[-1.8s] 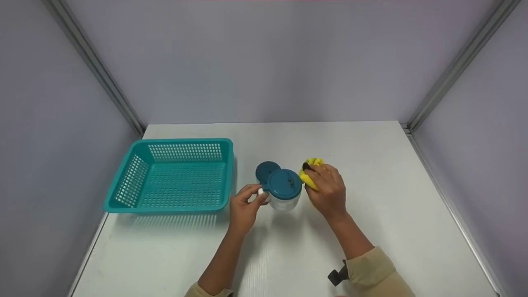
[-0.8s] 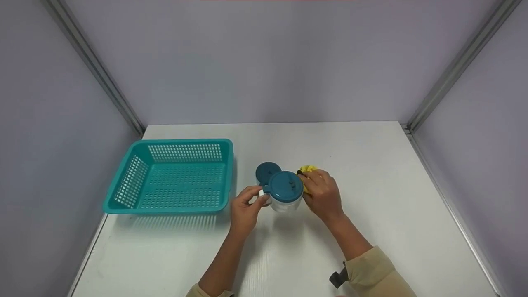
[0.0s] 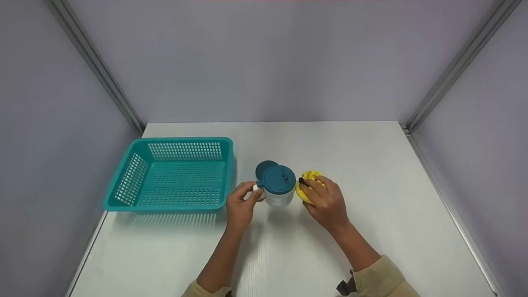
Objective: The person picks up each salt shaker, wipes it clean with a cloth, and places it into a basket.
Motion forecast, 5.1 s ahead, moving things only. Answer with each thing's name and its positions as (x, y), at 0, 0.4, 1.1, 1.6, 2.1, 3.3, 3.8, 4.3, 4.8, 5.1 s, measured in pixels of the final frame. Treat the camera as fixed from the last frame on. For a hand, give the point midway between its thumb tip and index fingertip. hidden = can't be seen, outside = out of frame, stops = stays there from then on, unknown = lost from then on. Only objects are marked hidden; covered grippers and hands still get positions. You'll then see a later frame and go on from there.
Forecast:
clear salt shaker with teal lid and handle: (279, 186) (283, 189) (287, 193) (290, 197) (291, 198) (284, 192) (279, 187) (277, 185) stops
yellow cloth: (307, 185) (310, 181) (307, 174) (299, 167) (301, 168) (309, 181) (308, 187) (304, 192) (296, 199) (294, 202)
left hand: (261, 187) (264, 189) (267, 191) (271, 193) (272, 194) (265, 189) (260, 187) stops
right hand: (300, 188) (303, 183) (298, 177) (293, 175) (295, 175) (301, 185) (303, 191) (298, 197) (290, 206) (287, 209)

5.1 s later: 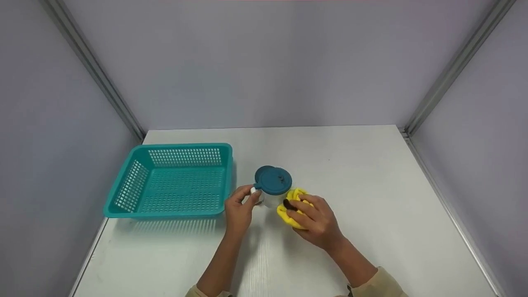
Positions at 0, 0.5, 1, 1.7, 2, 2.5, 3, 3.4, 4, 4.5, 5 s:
clear salt shaker with teal lid and handle: (275, 187) (276, 186) (273, 184) (274, 184) (273, 185) (276, 179) (277, 192) (278, 202) (278, 190) (279, 191) (280, 203)
yellow cloth: (293, 207) (289, 210) (287, 212) (289, 210) (292, 208) (284, 196) (277, 189) (284, 186) (296, 181) (292, 179) (280, 183)
left hand: (258, 189) (259, 189) (257, 187) (257, 188) (257, 188) (262, 191) (265, 193) (265, 193) (263, 193) (264, 193) (269, 196)
right hand: (286, 214) (284, 216) (280, 218) (283, 214) (286, 214) (278, 203) (272, 194) (280, 189) (292, 182) (287, 181) (272, 190)

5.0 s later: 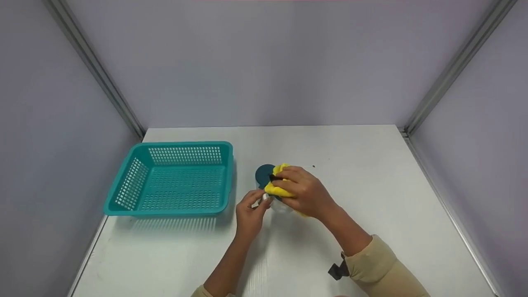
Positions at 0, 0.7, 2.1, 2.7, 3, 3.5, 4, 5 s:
clear salt shaker with teal lid and handle: (280, 202) (283, 196) (279, 201) (288, 174) (286, 173) (280, 173) (277, 187) (279, 188)
yellow cloth: (280, 182) (284, 178) (288, 186) (277, 195) (279, 196) (284, 195) (294, 190) (301, 190)
right hand: (272, 189) (277, 177) (284, 192) (269, 203) (271, 206) (277, 203) (290, 196) (300, 189)

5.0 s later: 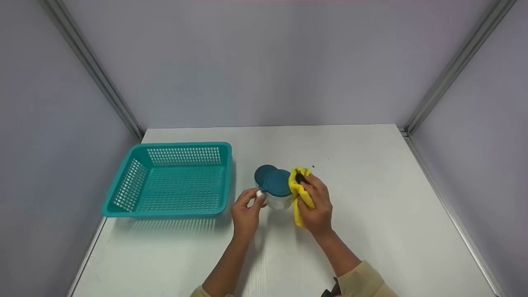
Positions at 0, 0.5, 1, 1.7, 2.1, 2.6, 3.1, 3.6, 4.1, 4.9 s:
clear salt shaker with teal lid and handle: (278, 189) (276, 186) (276, 179) (277, 180) (278, 179) (276, 181) (274, 180) (273, 180) (276, 182) (276, 178)
yellow cloth: (300, 191) (293, 193) (286, 198) (280, 205) (279, 204) (277, 209) (275, 213) (278, 214) (280, 207) (277, 210)
right hand: (300, 190) (285, 201) (276, 209) (272, 215) (271, 210) (268, 213) (267, 217) (270, 216) (273, 209) (267, 212)

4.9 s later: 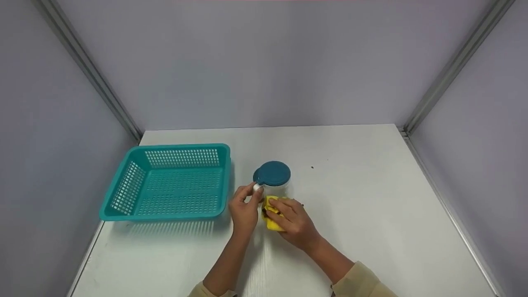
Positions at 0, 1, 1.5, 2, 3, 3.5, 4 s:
yellow cloth: (276, 213) (282, 210) (288, 209) (289, 206) (283, 205) (281, 205) (277, 206)
right hand: (266, 215) (277, 210) (285, 203) (286, 200) (279, 202) (276, 204) (271, 207)

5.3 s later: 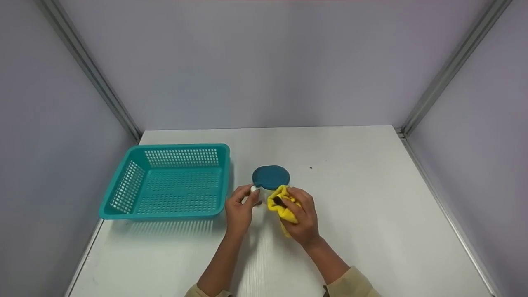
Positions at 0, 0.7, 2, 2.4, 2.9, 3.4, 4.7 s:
yellow cloth: (283, 205) (289, 202) (290, 203) (288, 204) (278, 210) (280, 211) (273, 215)
left hand: (256, 188) (254, 187) (254, 185) (251, 185) (252, 184) (251, 183) (251, 179)
right hand: (280, 203) (287, 198) (288, 202) (285, 202) (272, 211) (275, 211) (267, 218)

